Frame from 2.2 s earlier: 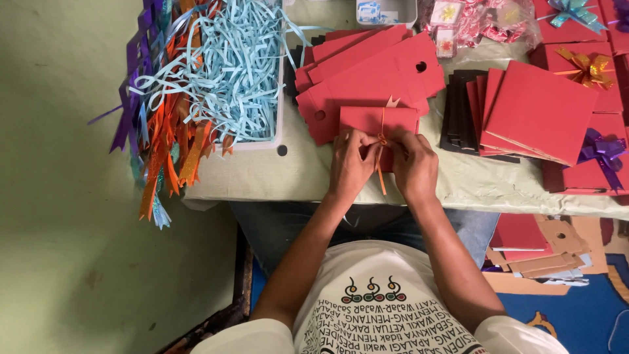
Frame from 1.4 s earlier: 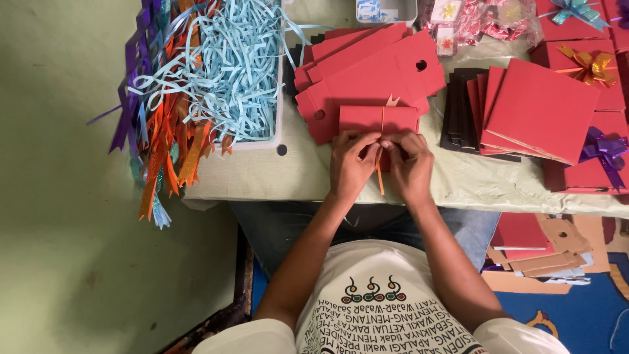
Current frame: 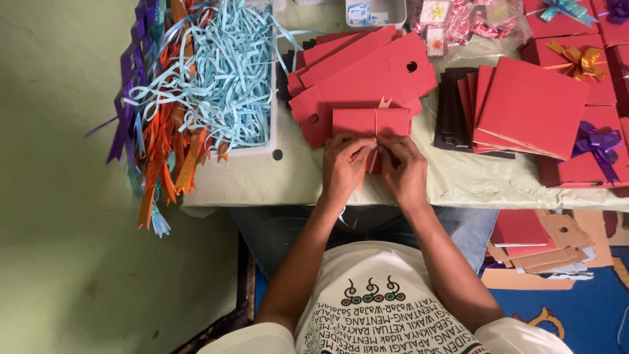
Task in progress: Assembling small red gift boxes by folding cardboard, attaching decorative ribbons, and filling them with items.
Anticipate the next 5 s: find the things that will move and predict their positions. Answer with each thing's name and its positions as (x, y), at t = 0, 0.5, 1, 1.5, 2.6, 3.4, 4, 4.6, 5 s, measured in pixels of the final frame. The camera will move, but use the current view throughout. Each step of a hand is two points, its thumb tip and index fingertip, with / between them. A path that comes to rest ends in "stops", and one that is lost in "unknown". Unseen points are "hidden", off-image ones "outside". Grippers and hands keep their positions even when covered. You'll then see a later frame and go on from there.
left hand: (372, 145)/(375, 144) (366, 141)/(376, 141) (381, 145)/(380, 139) (378, 143)/(379, 138) (370, 144)/(373, 145) (370, 141)/(372, 146) (371, 142)/(375, 140) (367, 136)/(370, 137) (369, 134)/(367, 132)
right hand: (383, 147)/(379, 139) (387, 146)/(385, 145) (384, 149)/(383, 145) (388, 152)/(377, 148) (378, 162)/(374, 153) (378, 162)/(374, 153) (379, 160)/(376, 152) (386, 160)/(380, 155) (387, 166)/(386, 165)

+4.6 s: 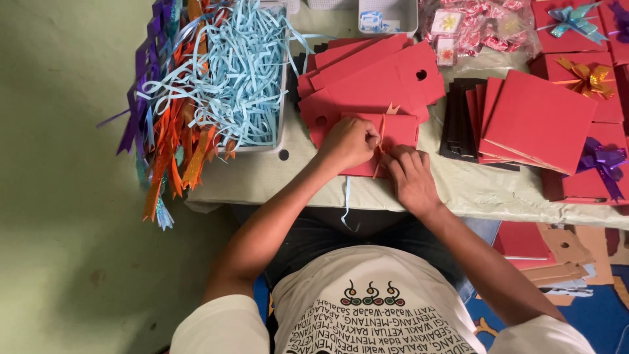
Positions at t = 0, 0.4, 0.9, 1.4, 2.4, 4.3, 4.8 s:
red gift box with orange bow: (378, 146) (380, 144) (377, 144) (382, 145) (411, 102) outside outside
left hand: (372, 141)/(376, 142) (374, 139)/(373, 137) (340, 107)/(337, 107) (361, 125)/(346, 109) (385, 121)/(378, 110) unknown
right hand: (391, 166)/(385, 160) (392, 171)/(390, 171) (397, 176)/(392, 171) (391, 166)/(419, 141) (425, 169)/(440, 151) outside outside

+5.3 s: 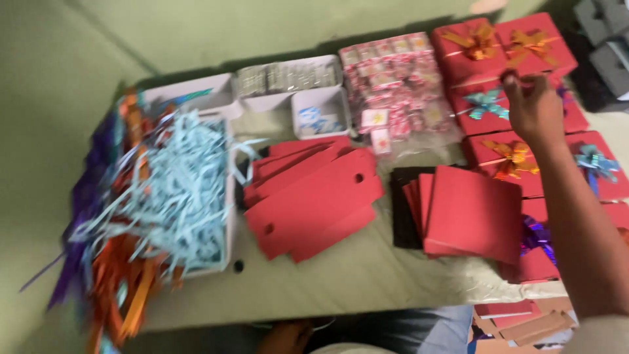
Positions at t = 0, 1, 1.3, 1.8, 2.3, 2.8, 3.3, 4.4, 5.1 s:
red cardboard tray blank with brown inside: (313, 204) (313, 204) (292, 208) (294, 210) (295, 211) (296, 214) (293, 212) (291, 184) (305, 284)
stack of flat red die-cut box blanks: (306, 185) (306, 185) (284, 191) (285, 196) (283, 199) (280, 206) (274, 211) (271, 235) (271, 235)
left hand: (313, 338)/(315, 337) (137, 242)/(89, 216) (278, 273)/(256, 235) (281, 271)/(266, 231) (279, 266)/(263, 232) (277, 268)/(273, 246) (276, 264)/(270, 239) (253, 231)/(255, 211) (257, 284)/(256, 255)
right hand: (506, 80)/(520, 84) (355, 244)/(358, 215) (321, 245)/(300, 213) (319, 255)/(306, 224) (319, 251)/(309, 226) (318, 251)/(308, 241) (313, 250)/(298, 241) (322, 210)/(303, 197) (326, 268)/(314, 247)

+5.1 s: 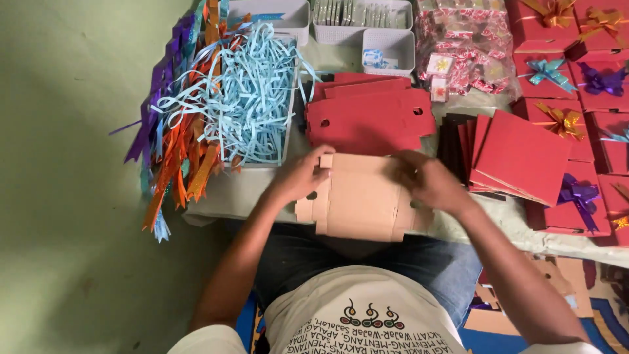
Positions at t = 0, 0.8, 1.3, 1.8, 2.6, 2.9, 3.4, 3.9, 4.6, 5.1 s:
left hand: (331, 175)/(336, 152) (336, 174)/(340, 163) (340, 240)/(337, 165) (326, 230)/(337, 164) (337, 217)/(338, 166) (331, 216)/(338, 166) (350, 231)/(335, 167) stops
right hand: (400, 175)/(392, 157) (395, 181)/(397, 159) (398, 262)/(390, 184) (405, 239)/(394, 182) (402, 244)/(399, 181) (391, 232)/(412, 174) (388, 222)/(421, 195) (393, 220)/(422, 202) (391, 217)/(437, 187) (396, 216)/(416, 185)

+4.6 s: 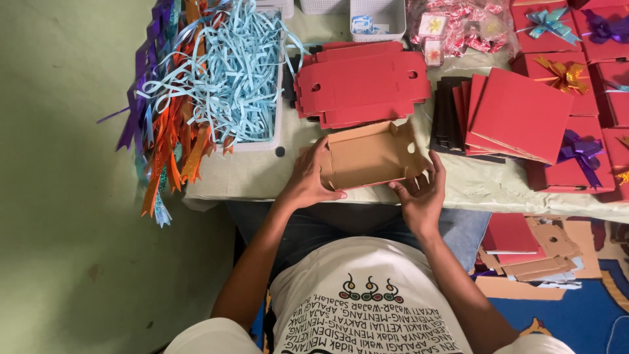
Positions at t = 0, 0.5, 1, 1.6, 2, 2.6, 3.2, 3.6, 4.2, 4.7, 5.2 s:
red cardboard tray blank with brown inside: (365, 157) (362, 159) (360, 159) (361, 160) (361, 159) (363, 157) (365, 147) (347, 147) (362, 162) (366, 165) (366, 168)
left hand: (345, 200)/(326, 138) (344, 199)/(326, 138) (343, 199)/(326, 138) (343, 199)/(326, 137) (340, 198)/(327, 135) (339, 197)/(328, 134) (328, 174)/(292, 138) (322, 132)/(312, 112) (334, 126)/(333, 116) (337, 128)/(336, 126) (343, 124)/(340, 123)
right hand: (386, 186)/(431, 152) (391, 185)/(410, 152) (395, 183)/(398, 160) (390, 169)/(405, 155) (388, 168)/(398, 161) (385, 148)/(395, 148) (392, 161)/(392, 142) (375, 164)/(375, 161) (400, 134)/(403, 112) (405, 130)/(393, 122) (410, 125)/(383, 116)

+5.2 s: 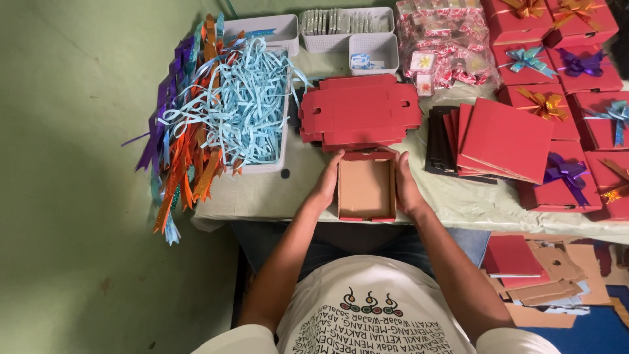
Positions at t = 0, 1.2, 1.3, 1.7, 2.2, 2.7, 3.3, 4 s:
red cardboard tray blank with brown inside: (367, 186) (367, 195) (366, 195) (367, 194) (366, 194) (364, 196) (367, 180) (356, 124)
left hand: (345, 145)/(342, 145) (354, 169)/(349, 161) (353, 169)/(348, 161) (351, 168)/(347, 162) (363, 166)/(355, 159) (360, 160)/(347, 152) (350, 158)/(351, 154) (340, 158)/(337, 143)
right hand: (406, 145)/(381, 138) (379, 167)/(379, 162) (379, 167)/(377, 161) (379, 163)/(375, 160) (378, 158)/(373, 157) (377, 162)/(375, 159) (399, 151)/(392, 158) (375, 162)/(371, 157)

